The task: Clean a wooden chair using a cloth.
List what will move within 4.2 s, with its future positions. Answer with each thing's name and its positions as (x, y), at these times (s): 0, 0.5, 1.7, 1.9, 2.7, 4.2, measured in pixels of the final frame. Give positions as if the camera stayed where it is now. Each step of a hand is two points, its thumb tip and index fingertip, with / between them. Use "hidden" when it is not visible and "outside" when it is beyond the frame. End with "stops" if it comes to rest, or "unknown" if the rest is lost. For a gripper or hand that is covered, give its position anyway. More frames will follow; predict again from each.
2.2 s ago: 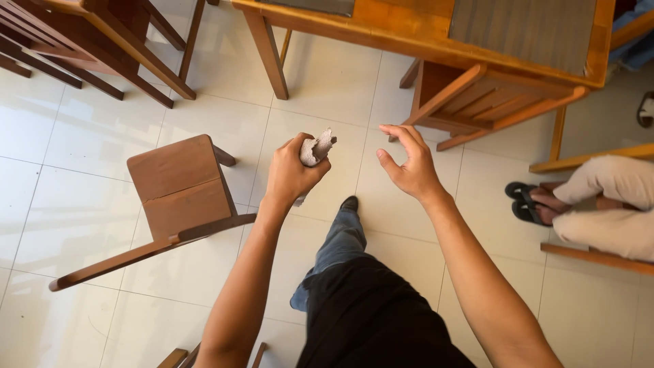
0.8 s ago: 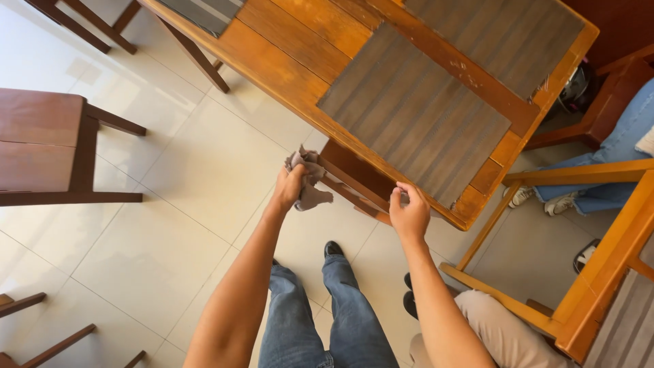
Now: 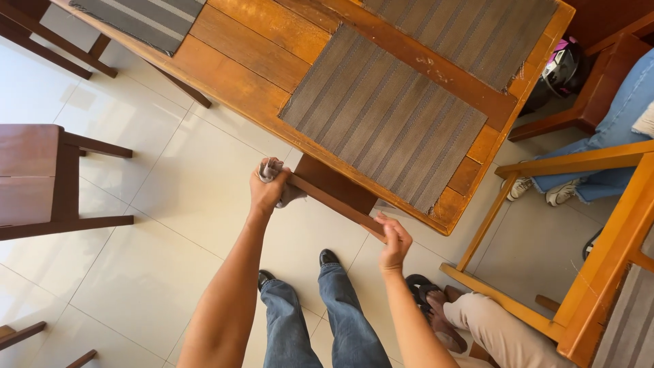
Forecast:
pale gray cloth: (277, 180) (264, 179) outside outside outside outside
wooden slat-back chair: (335, 192) (328, 195) outside outside outside outside
left hand: (289, 170)/(283, 165) (270, 171)/(268, 163) outside outside outside outside
right hand: (388, 227)/(378, 222) (385, 229)/(378, 229) (88, 352)/(93, 362) outside outside outside

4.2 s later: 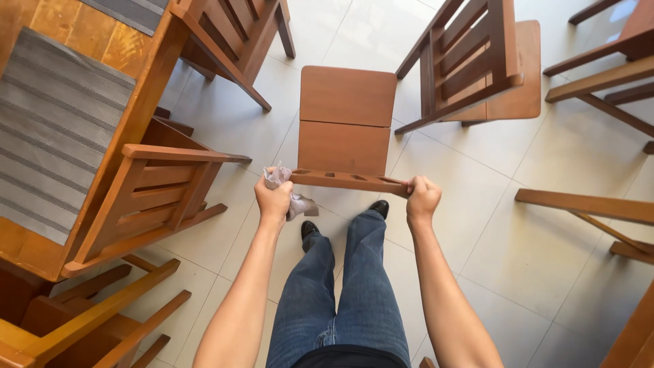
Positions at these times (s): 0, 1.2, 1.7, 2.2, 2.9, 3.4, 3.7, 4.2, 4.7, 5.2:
pale gray cloth: (285, 189) (454, 226) (462, 200) (397, 203) (396, 191) (330, 187) (335, 189) (370, 191) (377, 187) (326, 186)
wooden slat-back chair: (343, 145) (407, 166) (407, 166) (407, 166) (329, 152) (317, 142) (320, 142) (321, 141) (323, 147) (327, 147)
left hand: (289, 182)/(286, 173) (436, 211)/(438, 195) (386, 197)/(392, 191) (361, 195)/(361, 193) (289, 165)/(287, 178) (284, 165)/(292, 176) (286, 163)/(293, 176) (285, 163)/(290, 177) (286, 163)/(290, 175) (286, 162)/(291, 169)
right hand: (416, 180)/(408, 189) (480, 231)/(469, 222) (531, 201)/(511, 201) (446, 198)/(472, 171) (377, 206)/(392, 183) (330, 216)/(336, 180) (325, 203)/(329, 178) (344, 201)/(363, 177) (359, 201)/(366, 182) (310, 201)/(312, 179)

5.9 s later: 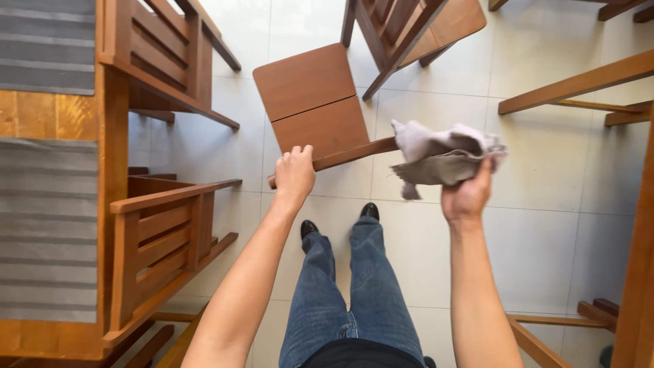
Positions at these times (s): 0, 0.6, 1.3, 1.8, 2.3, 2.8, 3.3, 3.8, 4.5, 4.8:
pale gray cloth: (441, 155) (385, 139) (386, 133) (384, 128) (384, 135) (382, 131) (321, 153) (362, 145) (354, 145) (470, 98)
left hand: (306, 161)/(307, 157) (353, 133)/(348, 144) (352, 131)/(348, 143) (352, 132)/(349, 143) (353, 133)/(350, 143) (356, 132)/(355, 135) (277, 171)/(271, 171) (281, 172)/(275, 171) (347, 154)/(340, 137) (472, 101)/(465, 97)
right hand: (492, 156)/(472, 137) (401, 135)/(396, 131) (397, 136)/(403, 125) (403, 122)/(400, 125) (397, 114)/(392, 123) (402, 120)/(395, 132) (314, 189)/(308, 154) (352, 163)/(346, 146) (365, 166)/(363, 151) (490, 132)/(501, 96)

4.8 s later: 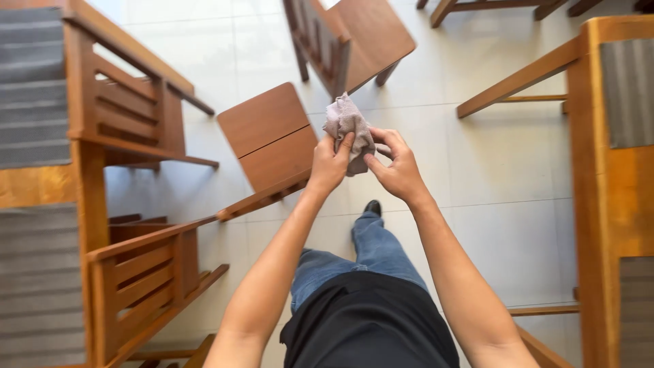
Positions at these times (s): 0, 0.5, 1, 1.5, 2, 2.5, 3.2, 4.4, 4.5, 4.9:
pale gray cloth: (348, 131) (404, 49) outside outside (333, 21) (329, 67) (333, 74) (339, 70) stops
wooden slat-back chair: (356, 43) (356, 43) (356, 43) (356, 43) (356, 43) (340, 46) stops
left hand: (352, 132)/(351, 128) (423, 51)/(410, 54) outside outside (323, 19)/(328, 20) (325, 64)/(316, 75) (327, 66)/(316, 83) (329, 62)/(312, 75) stops
right hand: (366, 156)/(366, 128) (466, 67)/(464, 43) outside outside outside (377, 10)/(381, 7) (376, 21)/(383, 14) stops

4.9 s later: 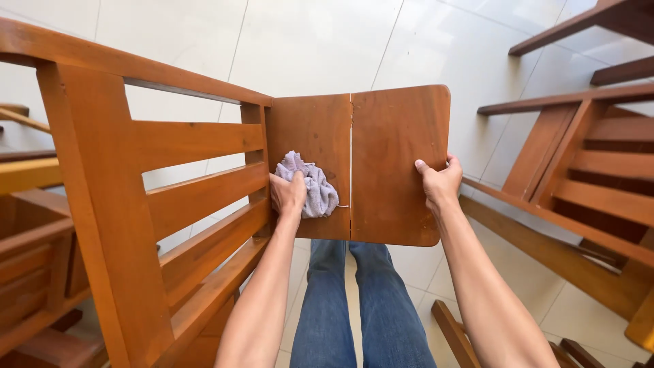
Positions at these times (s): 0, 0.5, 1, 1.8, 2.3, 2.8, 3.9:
pale gray cloth: (309, 186) (311, 187) (311, 185) (308, 184) (342, 168) (335, 115) hidden
wooden slat-back chair: (337, 166) (334, 167) (340, 166) (333, 163) outside stops
left hand: (297, 171)/(265, 169) (298, 170)/(266, 168) (298, 171)/(267, 168) (293, 173)/(268, 169) (335, 161)/(329, 146) (333, 109)/(330, 103) unknown
right hand: (418, 160)/(438, 150) (418, 159)/(436, 148) (420, 160)/(440, 150) (414, 158)/(432, 150) (371, 172)/(387, 133) (349, 135)/(353, 100) unknown

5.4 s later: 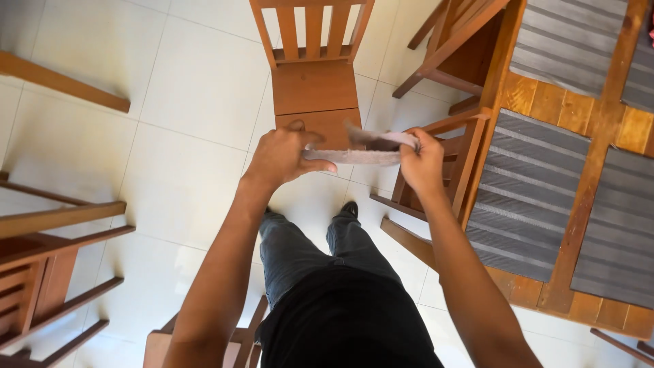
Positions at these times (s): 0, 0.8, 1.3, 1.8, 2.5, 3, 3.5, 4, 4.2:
pale gray cloth: (363, 150) (325, 161) (301, 168) (329, 180) (367, 159) (335, 146) (312, 175) (315, 187) (315, 181)
left hand: (332, 167)/(321, 141) (270, 155)/(268, 151) (310, 174)/(317, 162) (284, 158)/(262, 141) (345, 140)/(351, 152) (284, 146)/(254, 122) (254, 143)/(275, 129) (282, 156)/(295, 168) (288, 172)/(286, 170)
right hand: (406, 143)/(400, 137) (398, 156)/(406, 152) (318, 194)/(316, 135) (327, 156)/(320, 155) (398, 135)/(384, 137) (396, 142)/(403, 134) (351, 157)/(348, 140) (361, 155)/(362, 149) (356, 152)/(357, 146)

